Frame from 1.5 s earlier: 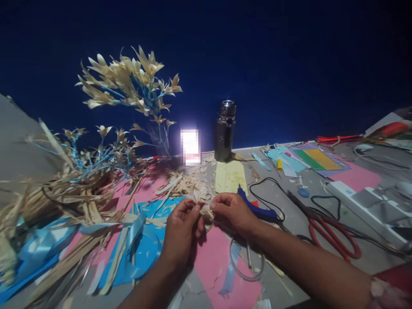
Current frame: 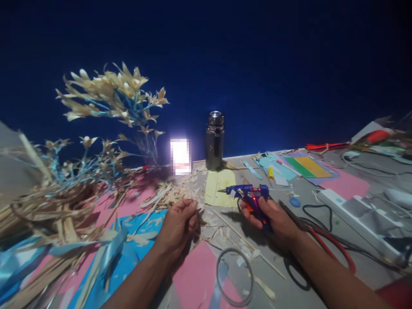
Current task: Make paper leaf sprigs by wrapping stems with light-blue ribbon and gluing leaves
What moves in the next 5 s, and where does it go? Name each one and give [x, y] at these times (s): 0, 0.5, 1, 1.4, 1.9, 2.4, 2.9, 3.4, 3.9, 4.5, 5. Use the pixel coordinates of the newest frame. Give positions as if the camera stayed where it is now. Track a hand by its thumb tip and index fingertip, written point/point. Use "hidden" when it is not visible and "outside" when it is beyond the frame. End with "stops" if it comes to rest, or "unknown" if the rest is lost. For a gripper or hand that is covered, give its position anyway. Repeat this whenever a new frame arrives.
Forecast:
small dried-husk leaf sprig: [200, 207] [204, 213] [203, 212] [203, 213] [202, 210] [202, 212] [203, 217] [212, 218] [213, 220] [212, 218] [206, 222]
blue hot glue gun: [250, 194] [240, 211] [240, 212] [239, 211] [238, 211] [237, 215] [257, 220] stops
left hand: [200, 202]/[193, 211] [204, 206]/[195, 213] [203, 206]/[195, 214] [204, 207]/[197, 215] [201, 205]/[194, 213] [202, 207]/[196, 215] [203, 210]/[199, 217] [214, 217]/[211, 226] [215, 219]/[213, 230] [211, 216]/[207, 223] [208, 216]/[204, 224]
right hand: [257, 198]/[241, 208] [247, 220]/[237, 232] [248, 219]/[243, 236] [247, 219]/[243, 237] [243, 221]/[241, 233] [247, 220]/[242, 214] [204, 221]/[207, 222] [211, 205]/[213, 205] [208, 209]/[210, 208] [210, 209]/[210, 208] [211, 218]/[208, 221]

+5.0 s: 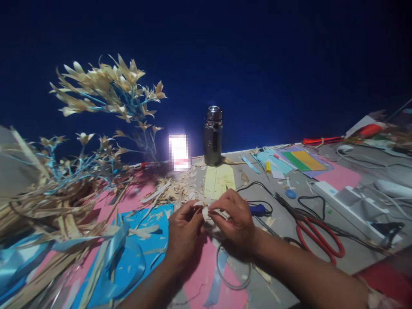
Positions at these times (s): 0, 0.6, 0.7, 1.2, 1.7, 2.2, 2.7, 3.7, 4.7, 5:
left hand: [209, 208]/[205, 215] [211, 212]/[208, 218] [211, 212]/[208, 217] [206, 212]/[209, 217] [208, 213]/[210, 220] [202, 214]/[206, 225] [202, 213]/[205, 229] [205, 212]/[211, 217] [203, 214]/[205, 218] [208, 218]/[204, 220]
right hand: [212, 210]/[209, 212] [217, 205]/[214, 210] [216, 205]/[215, 209] [215, 206]/[214, 212] [216, 207]/[217, 213] [215, 210]/[215, 213] [215, 208]/[216, 215] [214, 206]/[219, 214] [214, 204]/[212, 212] [212, 215]/[208, 217]

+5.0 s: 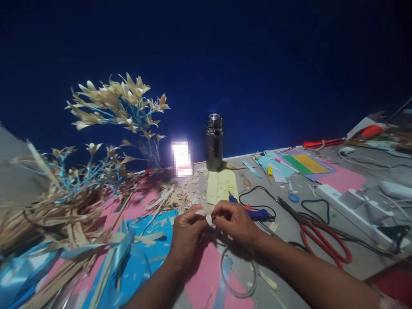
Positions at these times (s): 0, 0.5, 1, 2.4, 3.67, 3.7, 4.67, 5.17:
left hand: [211, 224]/[208, 226] [210, 224]/[207, 227] [218, 219]/[213, 224] [212, 217]/[208, 226] [205, 214]/[206, 221] [205, 215]/[205, 221] unknown
right hand: [216, 221]/[212, 223] [213, 224]/[211, 224] [210, 221]/[212, 218] [213, 223]/[212, 220] [210, 224]/[212, 222] [210, 224]/[212, 222] [225, 193]/[223, 199] [240, 239]/[240, 239]

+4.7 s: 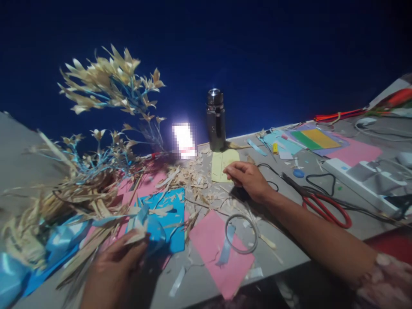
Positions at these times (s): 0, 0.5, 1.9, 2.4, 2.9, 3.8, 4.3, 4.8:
thin roll of white tape: [241, 233] [243, 235] [250, 231] hidden hidden hidden hidden [245, 232]
right hand: [226, 170]/[224, 176] [241, 210]/[241, 211] [249, 213]/[245, 214] [226, 222]/[215, 206] [210, 228]/[205, 222] [206, 226]/[200, 228] [212, 215]/[201, 206] [243, 218]/[243, 214]

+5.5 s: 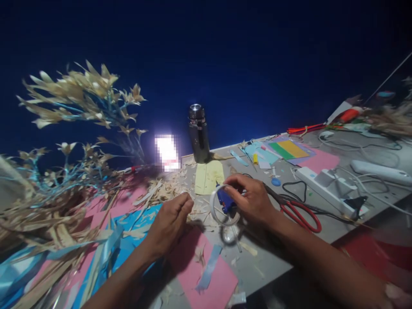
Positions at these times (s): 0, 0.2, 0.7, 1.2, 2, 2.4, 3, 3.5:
thin roll of white tape: [225, 204] [213, 194] [209, 195] [202, 202] [190, 195] [197, 200] [197, 210] [194, 203]
left hand: [193, 200]/[187, 219] [191, 196]/[188, 207] [176, 190]/[176, 205] [182, 191]/[176, 205] [184, 190]/[185, 194] [174, 188]/[177, 191] [193, 200]/[195, 198] [181, 194]/[181, 188]
right hand: [226, 186]/[225, 189] [212, 182]/[213, 184] [209, 183]/[210, 185] [206, 191]/[205, 190] [198, 208]/[197, 205] [198, 208]/[199, 210] [205, 200]/[196, 214] [197, 212]/[195, 216]

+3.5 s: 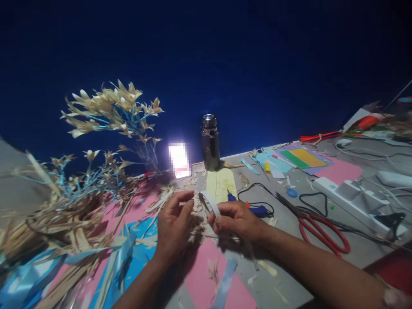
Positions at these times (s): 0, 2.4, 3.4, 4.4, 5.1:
thin roll of white tape: [209, 212] hidden [245, 220] [137, 272] [154, 220]
small black-handled scissors: hidden [291, 244] [260, 272] [291, 246] [285, 242]
short strip of white tape: hidden hidden [233, 262] [152, 237] [201, 232]
right hand: [213, 222]/[210, 226] [306, 259]/[307, 255] outside [306, 260]/[310, 259] [198, 234]/[204, 235]

